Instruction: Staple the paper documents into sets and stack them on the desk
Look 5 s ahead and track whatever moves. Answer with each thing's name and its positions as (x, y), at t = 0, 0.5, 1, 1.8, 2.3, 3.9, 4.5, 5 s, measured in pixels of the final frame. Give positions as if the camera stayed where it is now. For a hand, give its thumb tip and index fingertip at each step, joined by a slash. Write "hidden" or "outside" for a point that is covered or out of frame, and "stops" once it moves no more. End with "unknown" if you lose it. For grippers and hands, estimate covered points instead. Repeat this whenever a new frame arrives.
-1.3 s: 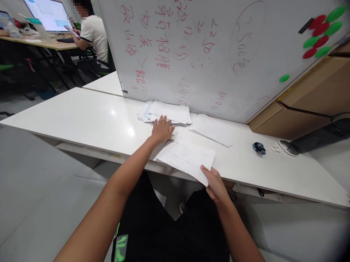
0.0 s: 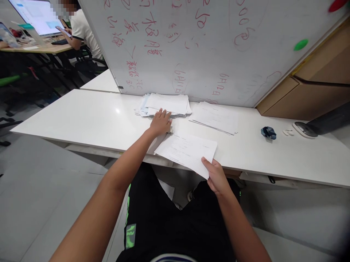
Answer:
white printed paper set: (187, 151) (209, 166) (199, 159) (161, 104) (168, 100) stops
white printed paper set: (214, 117) (214, 117) (214, 117) (214, 117) (214, 117) (209, 106) (206, 105) (211, 107)
left hand: (171, 120)/(170, 112) (170, 120)/(170, 113) (168, 118)/(171, 116) (165, 116)/(168, 118) (167, 118)/(166, 127) (192, 101)/(196, 101) (194, 106)/(192, 103) (196, 103)/(197, 102)
right hand: (201, 156)/(198, 154) (231, 170)/(226, 166) (224, 162)/(223, 158) (182, 105)/(186, 100) (206, 124)/(207, 121) (214, 119)/(210, 118) (207, 121)/(206, 115) (223, 112)/(231, 101)

